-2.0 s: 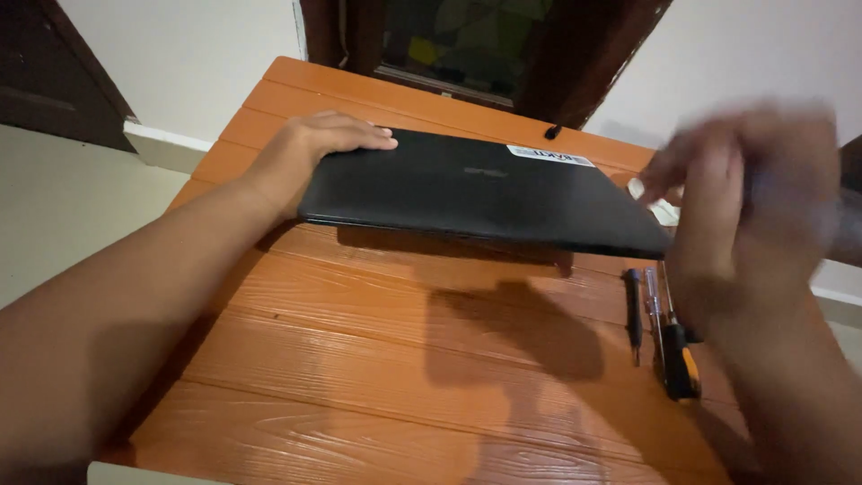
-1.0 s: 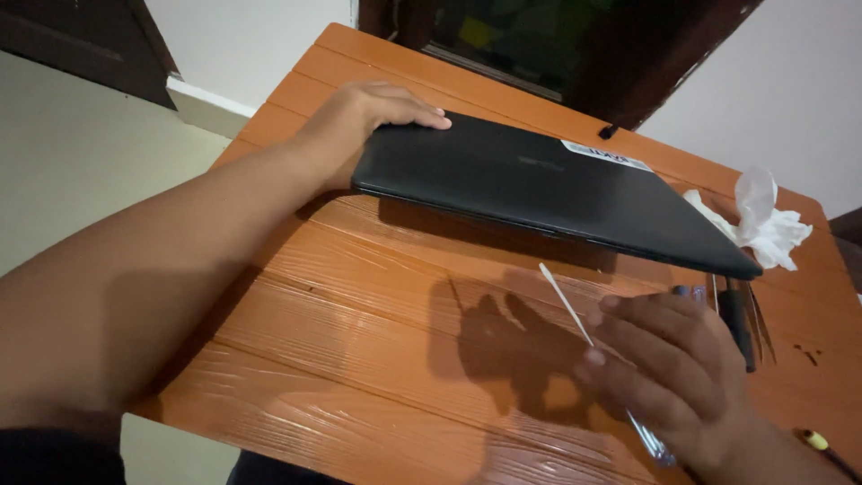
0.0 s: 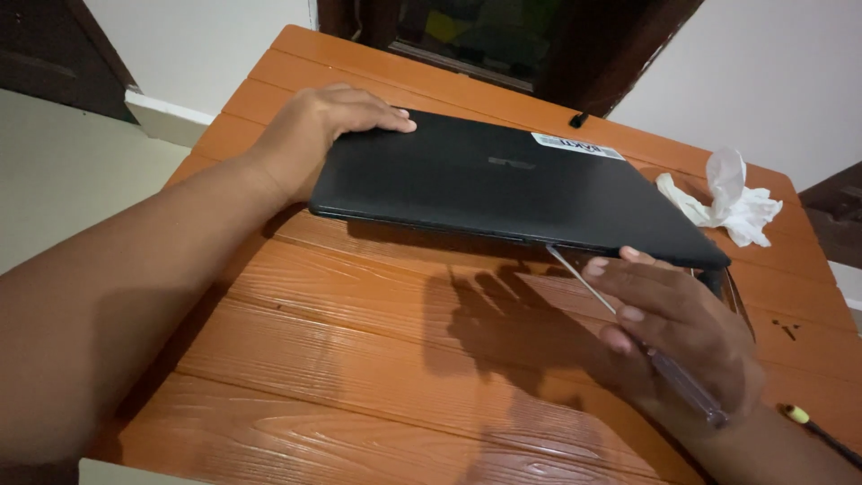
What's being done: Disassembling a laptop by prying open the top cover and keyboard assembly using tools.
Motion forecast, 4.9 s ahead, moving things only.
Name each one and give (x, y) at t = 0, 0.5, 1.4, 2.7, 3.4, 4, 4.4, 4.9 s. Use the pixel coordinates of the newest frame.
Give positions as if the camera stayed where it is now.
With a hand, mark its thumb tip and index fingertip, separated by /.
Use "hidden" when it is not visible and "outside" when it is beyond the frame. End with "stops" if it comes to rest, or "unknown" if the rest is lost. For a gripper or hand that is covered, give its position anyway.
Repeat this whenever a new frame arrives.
black ASUS laptop: (505, 186) (510, 186) (508, 184) (508, 181) (511, 181) (506, 183) (500, 192) (491, 199)
screwdriver with clear purple handle: (638, 339) (627, 337) (635, 315) (662, 297) (645, 299) (631, 301) (610, 330) (595, 340)
left hand: (387, 175)/(409, 128) (393, 181)/(410, 131) (380, 153)/(409, 130) (384, 152)/(415, 130) (385, 169)/(415, 135) (387, 165)/(414, 134) (389, 173)/(413, 137) (374, 179)/(410, 148)
right hand: (611, 335)/(620, 317) (608, 328)/(608, 313) (610, 318)/(603, 294) (620, 275)/(636, 276) (604, 284)/(619, 263) (571, 267)/(593, 215) (584, 258)/(576, 218) (580, 264)/(568, 231)

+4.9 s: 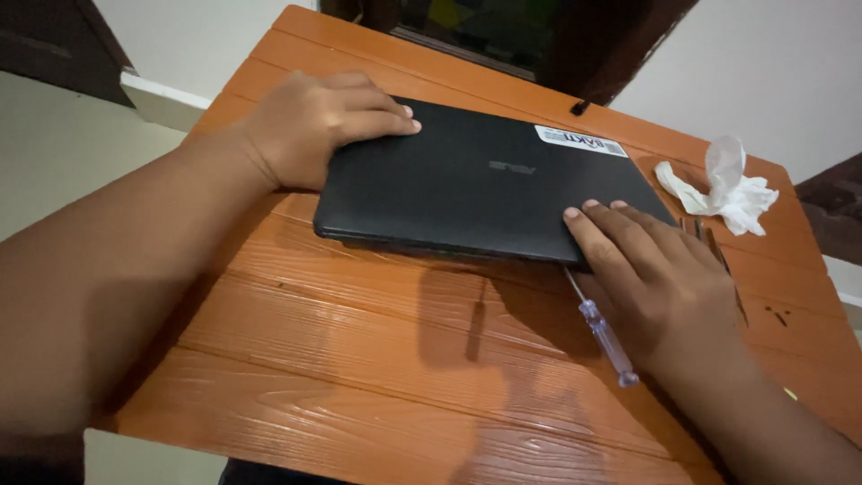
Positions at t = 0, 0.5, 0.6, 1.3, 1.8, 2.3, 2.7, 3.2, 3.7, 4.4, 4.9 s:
black ASUS laptop: (496, 185) (491, 187) (492, 187) (477, 197) (483, 199) (494, 204) stops
screwdriver with clear purple handle: (599, 323) (582, 334) (580, 337) (539, 356) (540, 375) (540, 375) (540, 375) (540, 375) (540, 375) (528, 386) (531, 365)
left hand: (378, 163)/(415, 131) (367, 123)/(416, 134) (360, 115)/(414, 133) (350, 142)/(399, 131) (285, 244)/(334, 122) outside/(509, 369) outside/(492, 333) (549, 479)/(472, 315) (546, 475)/(466, 320) (546, 476)/(459, 323) (536, 461)/(454, 327)
right hand: (584, 249)/(573, 215) (582, 259)/(563, 224) (577, 261)/(561, 226) (558, 271)/(540, 247) (560, 277)/(539, 255) (546, 299)/(550, 256) (567, 288)/(543, 265) (566, 294)/(534, 263) (541, 348)/(519, 292) (506, 320)/(507, 278) (506, 311)/(502, 269)

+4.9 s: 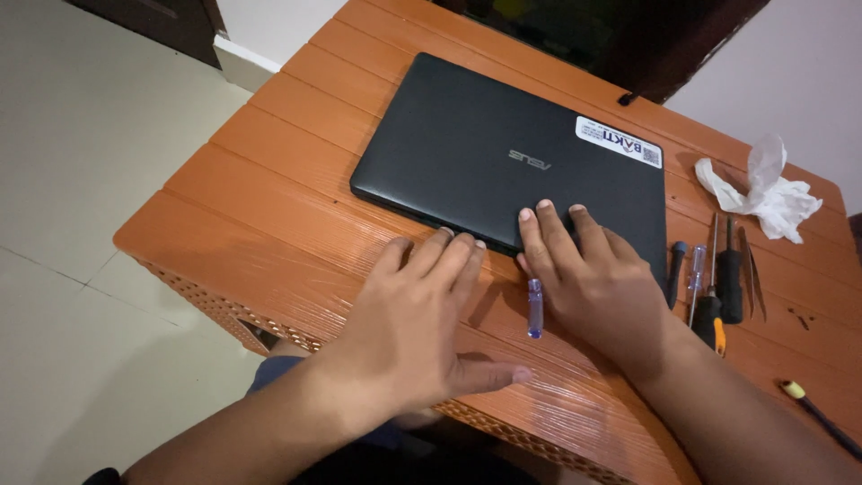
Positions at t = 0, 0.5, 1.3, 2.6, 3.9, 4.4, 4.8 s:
black ASUS laptop: (520, 166) (519, 164) (519, 160) (530, 156) (542, 167) stops
screwdriver with clear purple handle: (535, 292) (535, 285) (555, 267) (581, 265) (495, 327) (486, 329) (486, 329)
left hand: (526, 375)/(473, 257) (521, 370)/(472, 249) (520, 368)/(476, 240) (494, 259)/(469, 243) (485, 274)/(469, 261) (493, 271)/(486, 245) (427, 253)/(415, 213)
right hand: (521, 255)/(523, 215) (525, 250)/(525, 210) (539, 230)/(541, 197) (550, 231)/(554, 192) (495, 327)/(528, 328) (639, 287)/(689, 215) (653, 266)/(669, 195)

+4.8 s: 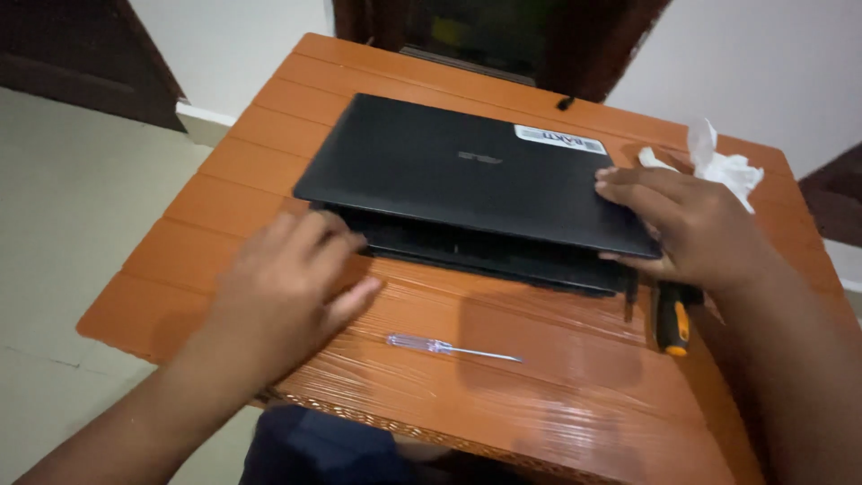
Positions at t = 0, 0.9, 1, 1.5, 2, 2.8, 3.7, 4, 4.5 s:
black ASUS laptop: (474, 186) (453, 138) (458, 127) (463, 123) (459, 116) (459, 116) (460, 125) stops
left hand: (380, 286)/(361, 250) (398, 338)/(365, 270) (396, 338)/(367, 271) (388, 332)/(363, 268) (359, 302)/(346, 275) (269, 31)/(333, 76) (336, 47)/(344, 108) (347, 82)/(318, 147) (362, 92)/(306, 140)
right hand: (606, 259)/(605, 191) (720, 63)/(706, 49) (729, 9)/(712, 33) outside/(674, 27) (683, 139)/(661, 128) (651, 164)/(611, 161) (598, 202)/(598, 176) (584, 212)/(596, 180) (594, 207)/(598, 182)

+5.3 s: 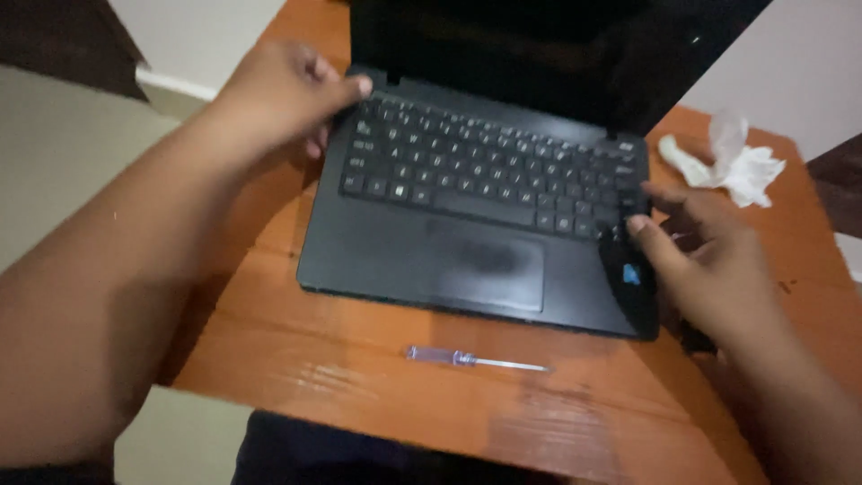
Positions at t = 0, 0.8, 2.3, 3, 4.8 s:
black ASUS laptop: (496, 135) (498, 126) (494, 135) (490, 144) (505, 179)
black keyboard top cover: (482, 209) (483, 204) (473, 201) (475, 205) (540, 150)
left hand: (366, 80)/(340, 100) (383, 78)/(350, 79) (388, 71)/(331, 101) (377, 75)/(344, 94) (308, 152)/(320, 149)
right hand: (636, 220)/(640, 188) (662, 203)/(661, 167) (531, 352)/(536, 309) (556, 325)/(560, 292) (696, 296)/(724, 240)

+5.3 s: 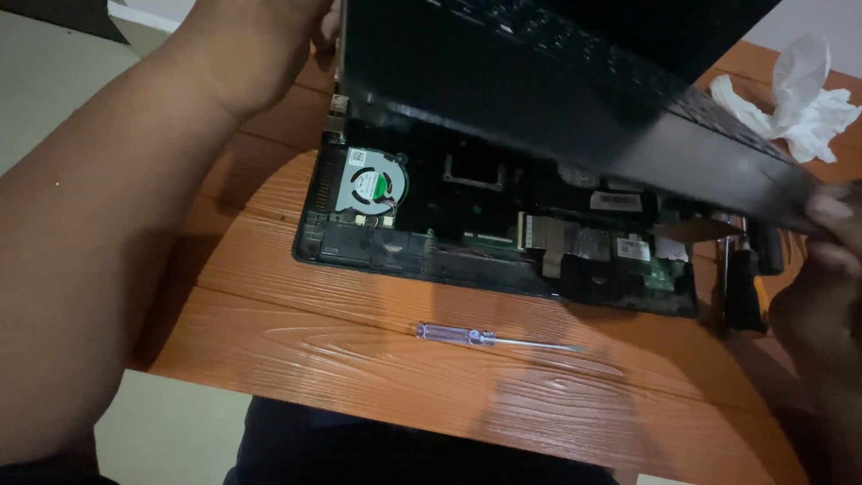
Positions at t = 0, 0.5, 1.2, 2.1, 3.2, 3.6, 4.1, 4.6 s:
black ASUS laptop: (519, 135) (525, 131) (526, 59) stops
black keyboard top cover: (572, 115) (582, 89) (554, 129) (550, 180) (552, 177) (548, 184) (505, 190) (513, 195)
left hand: (339, 17)/(372, 27) (336, 12)/(395, 8) (289, 106)/outside (420, 261)/(480, 249) (414, 268)/(472, 255) (405, 282)/(493, 189) (477, 418)/(588, 269) (460, 348)/(524, 251)
right hand: (850, 230)/(812, 200) (747, 279)/(809, 215) (689, 295)/(757, 223) (640, 329)/(675, 245) (641, 313)/(665, 255) (642, 312)/(649, 268) (595, 337)/(608, 304) (601, 334)/(604, 298)

